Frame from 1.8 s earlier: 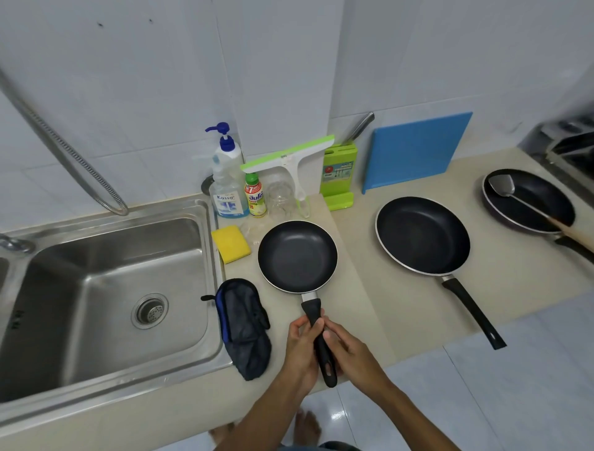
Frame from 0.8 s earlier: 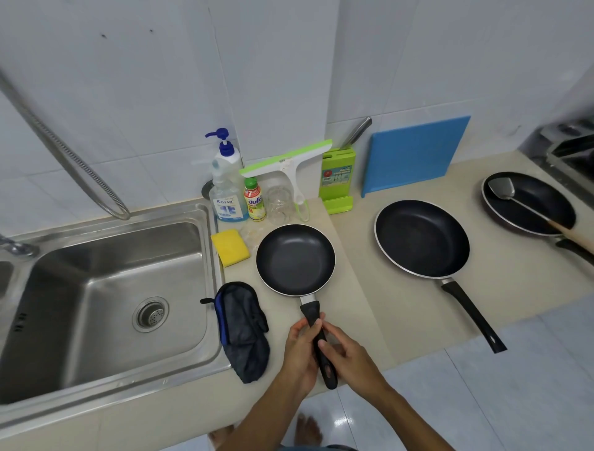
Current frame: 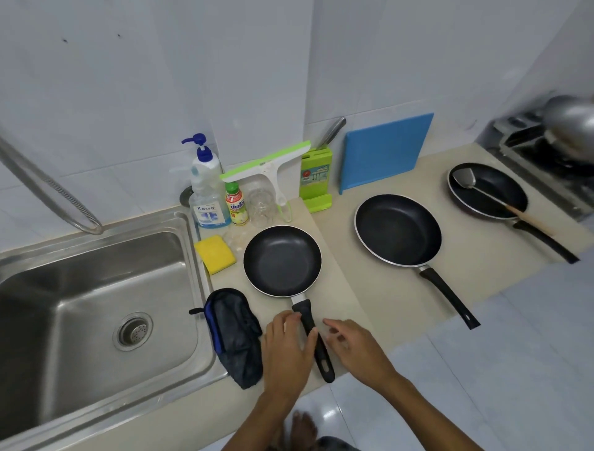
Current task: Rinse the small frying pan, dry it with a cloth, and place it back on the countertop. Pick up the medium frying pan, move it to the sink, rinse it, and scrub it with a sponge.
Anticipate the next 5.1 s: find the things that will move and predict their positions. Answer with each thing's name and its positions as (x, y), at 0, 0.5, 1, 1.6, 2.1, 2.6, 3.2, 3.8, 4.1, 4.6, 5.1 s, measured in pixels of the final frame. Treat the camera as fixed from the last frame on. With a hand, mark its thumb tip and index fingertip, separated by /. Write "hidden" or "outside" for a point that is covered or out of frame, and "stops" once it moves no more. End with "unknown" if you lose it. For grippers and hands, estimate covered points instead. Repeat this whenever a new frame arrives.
medium frying pan with purple exterior: (398, 231) (398, 231) (409, 224) (413, 224) (414, 220) (352, 247) (108, 358) (4, 333) (7, 321) (22, 305) (22, 306)
left hand: (314, 329)/(299, 318) (403, 283)/(387, 274) (444, 267)/(444, 283) (443, 272)/(441, 278) (448, 279)/(446, 284) (404, 336)/(404, 332) (196, 410)/(207, 398) (68, 368)/(92, 376) (63, 357)/(91, 366) outside outside
right hand: (326, 333)/(324, 319) (425, 293)/(425, 276) (467, 287)/(464, 278) (454, 286)/(451, 270) (459, 302)/(460, 281) (417, 377)/(421, 343) (209, 450)/(196, 421) (62, 405)/(54, 381) (57, 390)/(44, 368) (78, 378)/(67, 353) (76, 378)/(76, 352)

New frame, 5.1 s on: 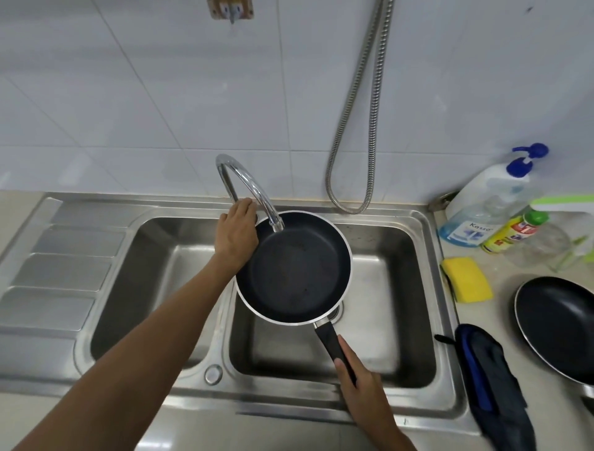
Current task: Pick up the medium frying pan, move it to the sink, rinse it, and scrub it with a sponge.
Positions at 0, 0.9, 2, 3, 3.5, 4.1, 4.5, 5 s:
medium frying pan with purple exterior: (294, 268) (297, 269) (296, 270) (317, 287) (308, 293) (317, 279) (327, 278) (334, 288)
yellow sponge: (466, 279) (466, 279) (466, 279) (466, 279) (466, 279) (467, 272) (460, 263) (363, 275)
left hand: (246, 225)/(252, 214) (242, 245)/(231, 226) (248, 209)/(242, 201) (355, 374)/(341, 386) (367, 358)/(362, 380) (356, 358)/(349, 384) (344, 364)/(334, 383) (342, 375)/(330, 392)
right hand: (336, 362)/(338, 336) (338, 365)/(342, 339) (342, 367)/(342, 337) (356, 398)/(358, 368) (350, 407)/(347, 385) (452, 299)/(458, 292) (461, 287)/(475, 276) (378, 302)/(369, 279)

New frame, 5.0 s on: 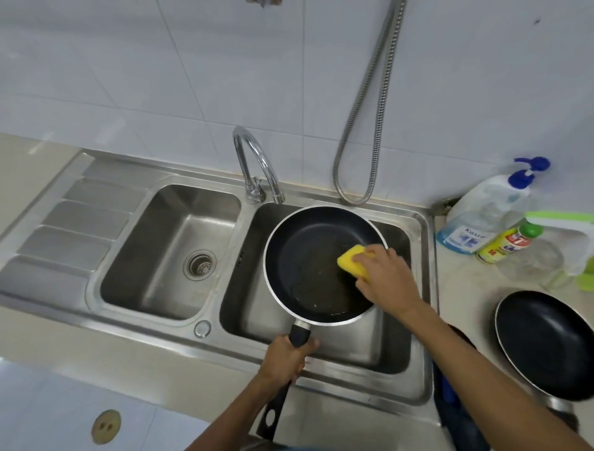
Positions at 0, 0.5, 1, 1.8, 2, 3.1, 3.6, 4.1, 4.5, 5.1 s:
medium frying pan with purple exterior: (323, 265) (318, 259) (319, 263) (325, 269) (308, 263) (320, 271) (323, 268) (314, 277) (302, 272) (288, 275)
yellow sponge: (355, 261) (303, 233) (283, 261) (298, 241) (332, 248) (309, 244) (288, 281) (284, 299) (349, 281) (365, 275)
left hand: (317, 344)/(304, 355) (298, 335)/(287, 353) (293, 338)/(288, 349) (300, 341)/(290, 352) (289, 336)/(278, 346) (288, 346)/(284, 353) (292, 344)/(287, 351) (284, 348)/(276, 358) (278, 342)/(270, 356) (271, 346)/(265, 362)
right hand: (362, 284)/(358, 262) (302, 251)/(302, 233) (277, 277)/(280, 262) (290, 249)/(294, 242) (326, 260)/(331, 250) (304, 254)/(306, 248) (285, 291)/(289, 291) (280, 292)/(293, 283) (351, 257)/(337, 261) (373, 266)/(363, 286)

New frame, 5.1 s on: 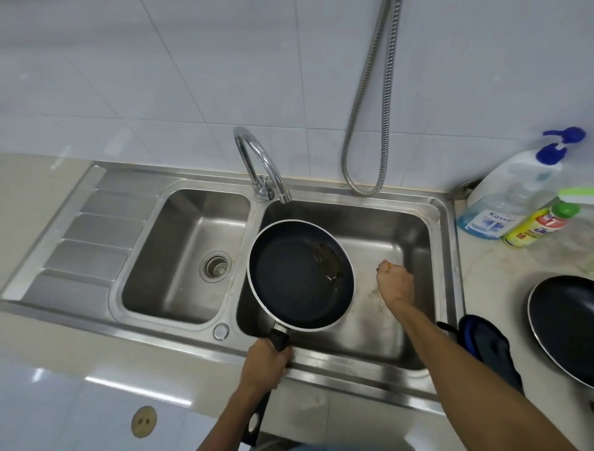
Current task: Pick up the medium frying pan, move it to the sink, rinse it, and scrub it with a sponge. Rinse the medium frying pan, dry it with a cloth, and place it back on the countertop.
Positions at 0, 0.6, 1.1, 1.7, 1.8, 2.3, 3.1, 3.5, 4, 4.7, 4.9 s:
medium frying pan with purple exterior: (301, 275) (309, 274) (326, 272) (323, 258) (323, 259) (326, 259) (303, 244) stops
yellow sponge: (381, 271) (396, 264) (479, 255) (484, 267) stops
left hand: (288, 348)/(284, 365) (298, 348)/(295, 367) (320, 347)/(311, 361) (342, 320)/(350, 342) (345, 317)/(355, 345) (350, 314)/(379, 339) (341, 298)/(363, 321) (334, 291)/(351, 317) (275, 190)/(271, 192) (263, 228)/(257, 206) (264, 229)/(261, 210)
right hand: (389, 261)/(380, 282) (386, 259)/(402, 250) (458, 266)/(486, 255) (350, 332)/(353, 335) (348, 338)/(351, 332) (353, 362)/(365, 385) (338, 313)/(337, 292) (333, 314)/(335, 295) (324, 319)/(333, 297) stops

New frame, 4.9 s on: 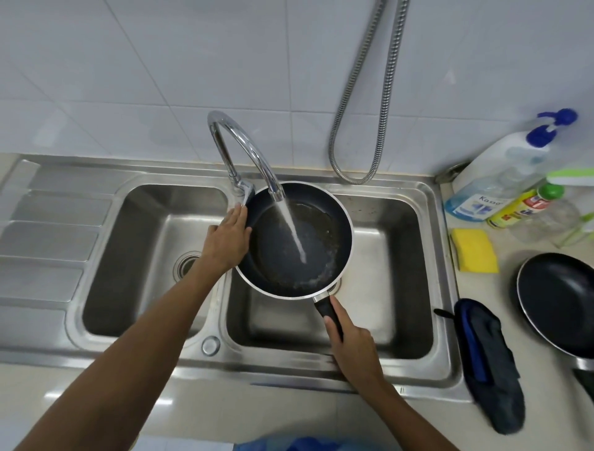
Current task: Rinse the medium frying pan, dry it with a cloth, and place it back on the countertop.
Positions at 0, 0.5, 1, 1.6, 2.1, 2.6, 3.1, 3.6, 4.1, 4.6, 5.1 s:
medium frying pan with purple exterior: (295, 240) (291, 241) (294, 248) (327, 264) (335, 274) (318, 270) (314, 269) (344, 252) (348, 243) (350, 241) (345, 254)
chrome faucet lever: (245, 195) (245, 202) (245, 202) (245, 202) (245, 202) (245, 202) (245, 202) (246, 197) (242, 178) stops
left hand: (249, 227)/(242, 205) (322, 308)/(319, 312) (333, 307)/(338, 315) (369, 327)/(377, 337) (376, 338)/(384, 346) (361, 328)/(372, 336) (250, 279)/(250, 300) (244, 219)/(242, 223) (246, 183)/(235, 170) (293, 258)/(291, 251) (383, 319)/(392, 344)
right hand: (329, 321)/(334, 295) (327, 319)/(333, 304) (332, 314)/(333, 323) (370, 338)/(370, 349) (378, 348)/(379, 355) (366, 339)/(370, 351) (358, 338)/(365, 346) (390, 321)/(401, 323) (398, 319)/(408, 322) (401, 322)/(413, 321) (394, 333)/(388, 344)

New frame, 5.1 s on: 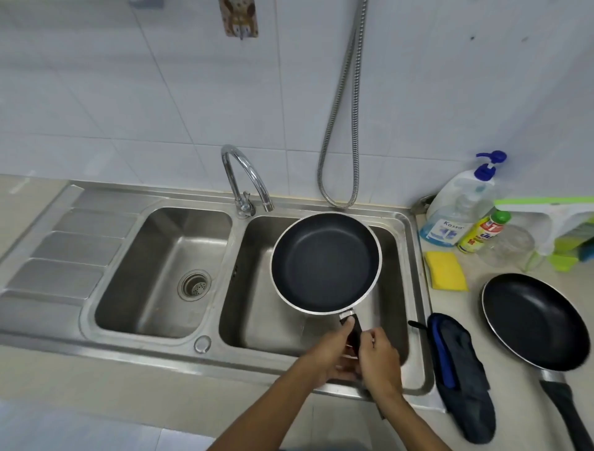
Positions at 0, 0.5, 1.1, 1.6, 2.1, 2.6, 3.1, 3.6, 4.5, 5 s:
medium frying pan with purple exterior: (326, 263) (308, 260) (328, 264) (332, 267) (308, 268) (318, 267) (327, 273) (368, 280) (329, 266) hidden
dark grey and blue cloth: (460, 375) (460, 375) (450, 357) (331, 306) (296, 250) (286, 310) (346, 293) (304, 247) (333, 296) (403, 275)
left hand: (356, 320)/(366, 347) (353, 319)/(353, 338) (341, 337)/(330, 359) (310, 354)/(298, 361) (274, 356)/(258, 361) (276, 346)/(263, 353) (304, 352)/(287, 356) (331, 359)/(311, 364) (315, 346)/(309, 357) unknown
right hand: (367, 334)/(361, 344) (361, 326)/(356, 344) (441, 371)/(446, 341) (326, 319)/(318, 293) (298, 247)/(299, 227) (281, 294)/(272, 273) (357, 290)/(341, 273) (306, 250)/(299, 235) (342, 276)/(333, 256) (411, 254)/(412, 242)

